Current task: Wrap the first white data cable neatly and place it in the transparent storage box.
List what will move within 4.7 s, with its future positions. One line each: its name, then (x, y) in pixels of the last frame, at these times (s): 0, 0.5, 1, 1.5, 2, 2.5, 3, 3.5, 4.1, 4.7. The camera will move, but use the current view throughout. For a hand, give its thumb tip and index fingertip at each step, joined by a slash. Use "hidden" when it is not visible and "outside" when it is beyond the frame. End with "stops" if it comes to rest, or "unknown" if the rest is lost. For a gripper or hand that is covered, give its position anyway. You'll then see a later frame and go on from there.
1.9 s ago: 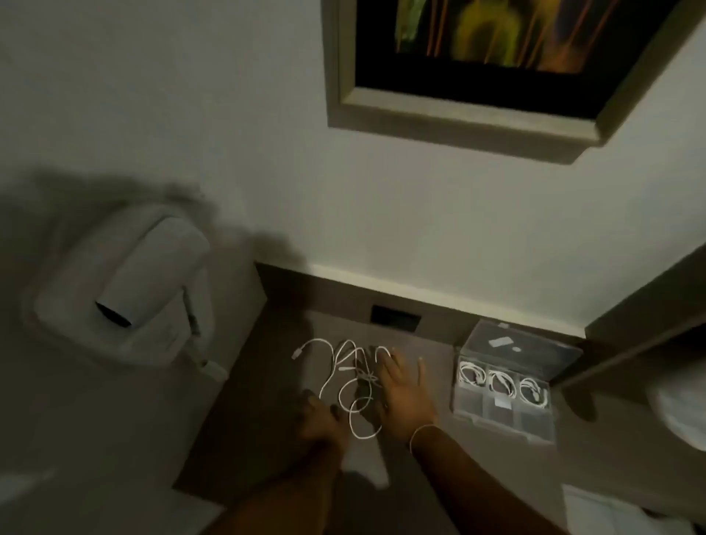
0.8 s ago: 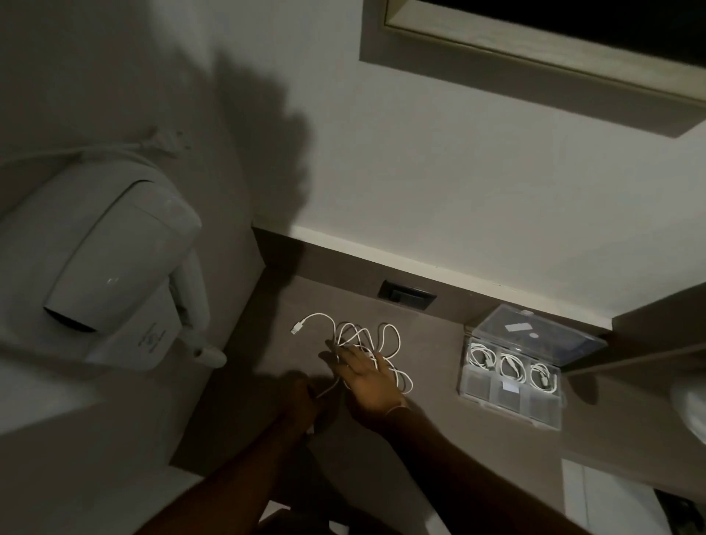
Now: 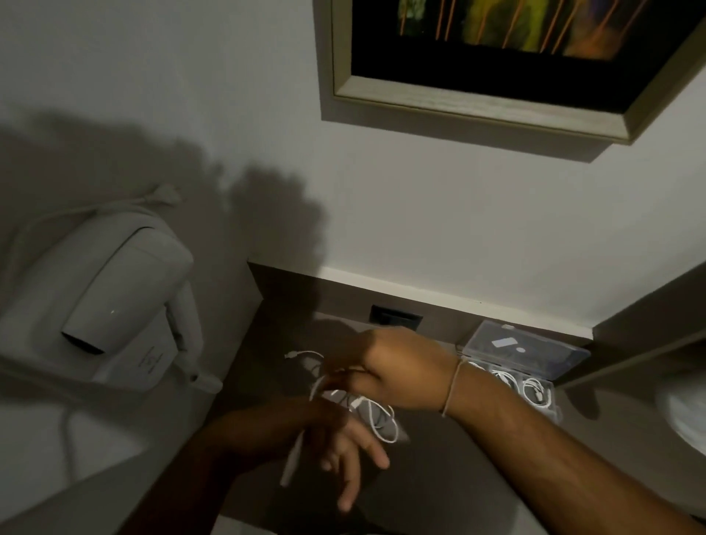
white data cable: (331, 399) (357, 425) (397, 396) (356, 404) (320, 355) (323, 335) (298, 317) (364, 344) (378, 350) (425, 345)
left hand: (372, 438)/(374, 456) (352, 308)/(377, 288) (404, 362)/(456, 450) (331, 297)/(351, 279) (343, 317)/(393, 344) (354, 329)/(365, 364) (296, 261)/(331, 249) (359, 297)/(368, 397) (378, 306)/(371, 389) (400, 323)/(419, 326)
right hand: (331, 376)/(326, 378) (347, 405)/(345, 419) (379, 348)/(400, 347) (342, 379)/(348, 399) (323, 329)/(330, 360) (343, 337)/(347, 342) (320, 388)/(337, 425) (367, 304)/(365, 313) (399, 346)/(385, 329) (442, 326)/(443, 318)

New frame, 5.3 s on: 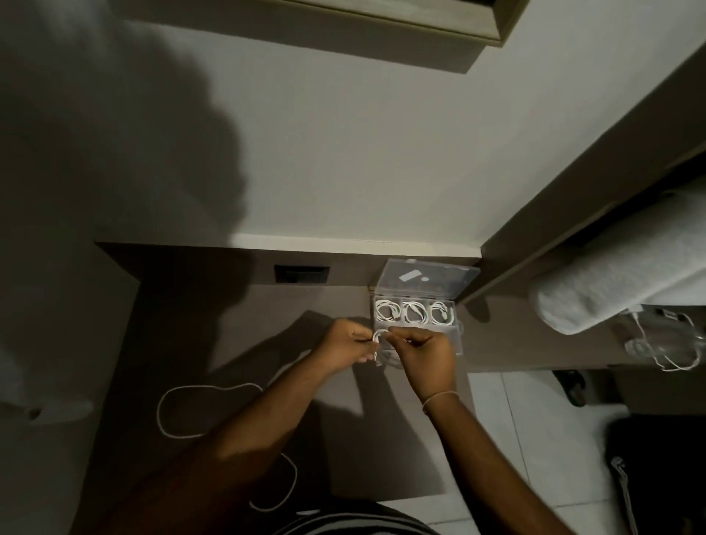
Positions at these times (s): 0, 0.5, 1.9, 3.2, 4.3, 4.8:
white data cable: (384, 345) (402, 335) (383, 344) stops
left hand: (375, 346)/(378, 345) (399, 324)/(394, 325) (394, 349)/(381, 334) (386, 354)/(379, 355) (383, 347)/(376, 347) (386, 346)/(386, 328)
right hand: (386, 336)/(387, 331) (413, 321)/(411, 321) (394, 331)/(392, 334) (392, 346)/(396, 346) (393, 336)/(392, 337) (394, 338)/(393, 341)

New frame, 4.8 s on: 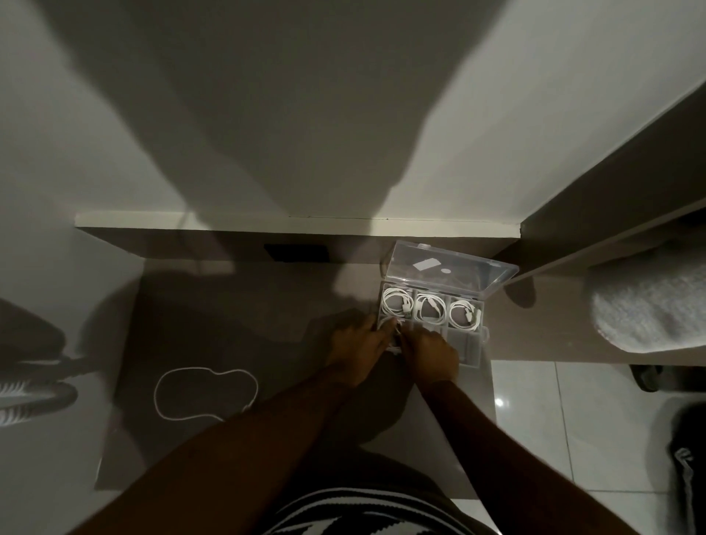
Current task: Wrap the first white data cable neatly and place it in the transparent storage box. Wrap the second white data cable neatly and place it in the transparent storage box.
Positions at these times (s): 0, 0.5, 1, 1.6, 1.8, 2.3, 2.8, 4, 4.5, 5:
white data cable: (206, 395) (206, 395) (206, 395) (206, 395) (206, 395) (197, 433) (150, 482) (155, 472) (184, 383) (116, 423)
left hand: (389, 339)/(393, 317) (395, 333)/(399, 311) (390, 341)/(397, 312) (276, 480)/(265, 458) (255, 502)/(255, 468) (236, 445)/(244, 436) (157, 387)/(198, 391) (7, 502)/outside (136, 354)/(222, 350) outside/(123, 496)
right hand: (400, 330)/(401, 331) (413, 320)/(414, 317) (413, 333)/(416, 327) (348, 335)/(348, 345) (275, 396)/(276, 398) (235, 428)/(235, 399) (171, 403)/(165, 394) (77, 297)/(117, 356) (216, 364)/(206, 403) (93, 283)/(143, 362)

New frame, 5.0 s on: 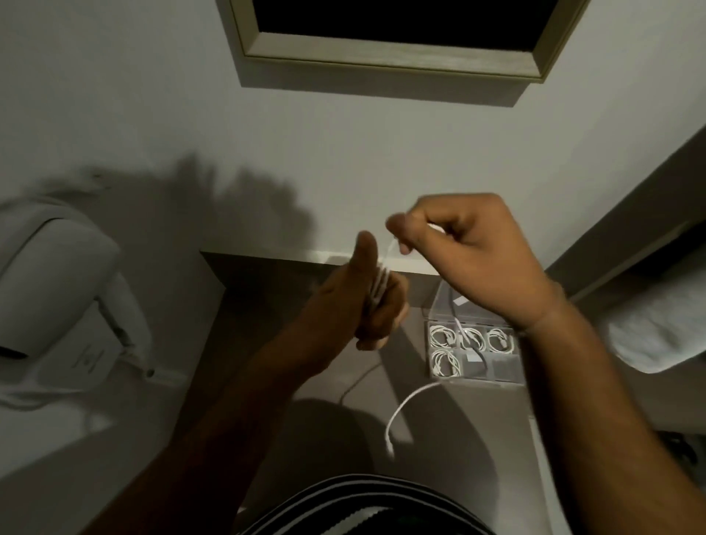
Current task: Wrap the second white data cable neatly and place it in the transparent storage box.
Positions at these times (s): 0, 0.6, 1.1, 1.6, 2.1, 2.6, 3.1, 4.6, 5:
white data cable: (383, 282) (369, 275) (325, 276) (362, 252) (352, 291) (357, 321) (384, 317) (361, 315) (375, 316)
left hand: (388, 238)/(383, 319) (386, 235)/(381, 311) (339, 211)/(356, 276) (368, 218)/(331, 292) (334, 215)/(369, 272) (359, 246)/(362, 307) (398, 266)/(341, 319) (416, 299)/(380, 354) (392, 276)/(381, 329)
right hand: (393, 212)/(405, 250) (377, 222)/(393, 253) (349, 328)/(360, 351) (381, 256)/(365, 266) (376, 304)/(375, 277) (385, 333)/(406, 322) (378, 360)/(375, 295) (394, 311)/(375, 341) (411, 303)/(389, 292)

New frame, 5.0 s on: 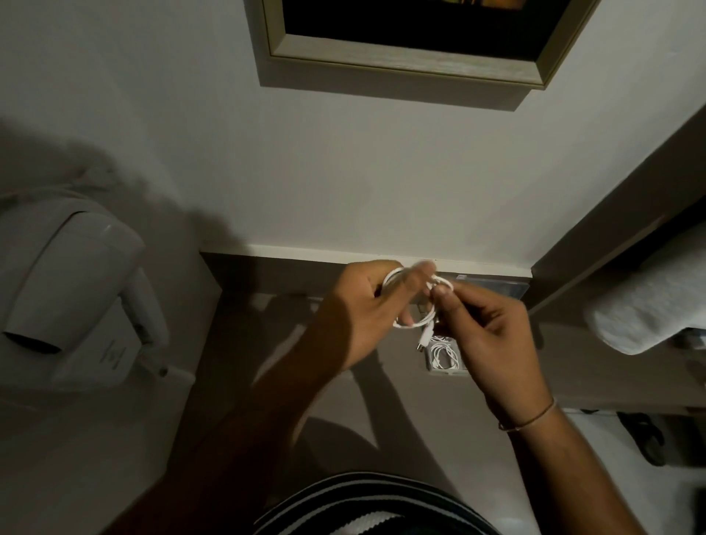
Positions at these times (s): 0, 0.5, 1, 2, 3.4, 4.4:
white data cable: (413, 299) (451, 311) (511, 328) (481, 351) (479, 362) (481, 364)
left hand: (423, 263)/(413, 313) (432, 283)/(443, 309) (492, 326)/(495, 325) (469, 346)/(468, 337) (459, 364)/(464, 356) (466, 365)/(461, 360)
right hand: (438, 288)/(420, 278) (472, 312)/(476, 304) (521, 326)/(522, 319) (490, 343)/(487, 344) (483, 354)/(485, 367) (495, 371)/(482, 365)

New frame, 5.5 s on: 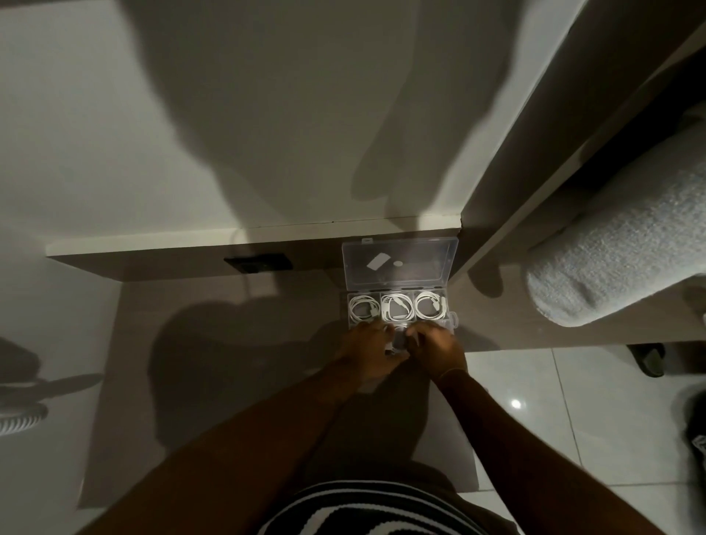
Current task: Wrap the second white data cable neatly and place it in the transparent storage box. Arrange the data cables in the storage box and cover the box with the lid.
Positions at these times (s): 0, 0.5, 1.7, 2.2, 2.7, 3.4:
transparent storage box with hinged lid: (399, 300) (399, 300) (399, 300) (400, 300) (399, 300) (398, 321)
left hand: (408, 354)/(394, 329) (393, 350)/(396, 332) (369, 274)/(368, 232) (371, 293)/(368, 243) (365, 284)/(334, 256) (381, 353)/(381, 320)
right hand: (409, 336)/(410, 333) (409, 345)/(409, 342) (420, 331)/(421, 325) (443, 309)/(442, 290) (434, 286)/(437, 263) (419, 349)/(422, 323)

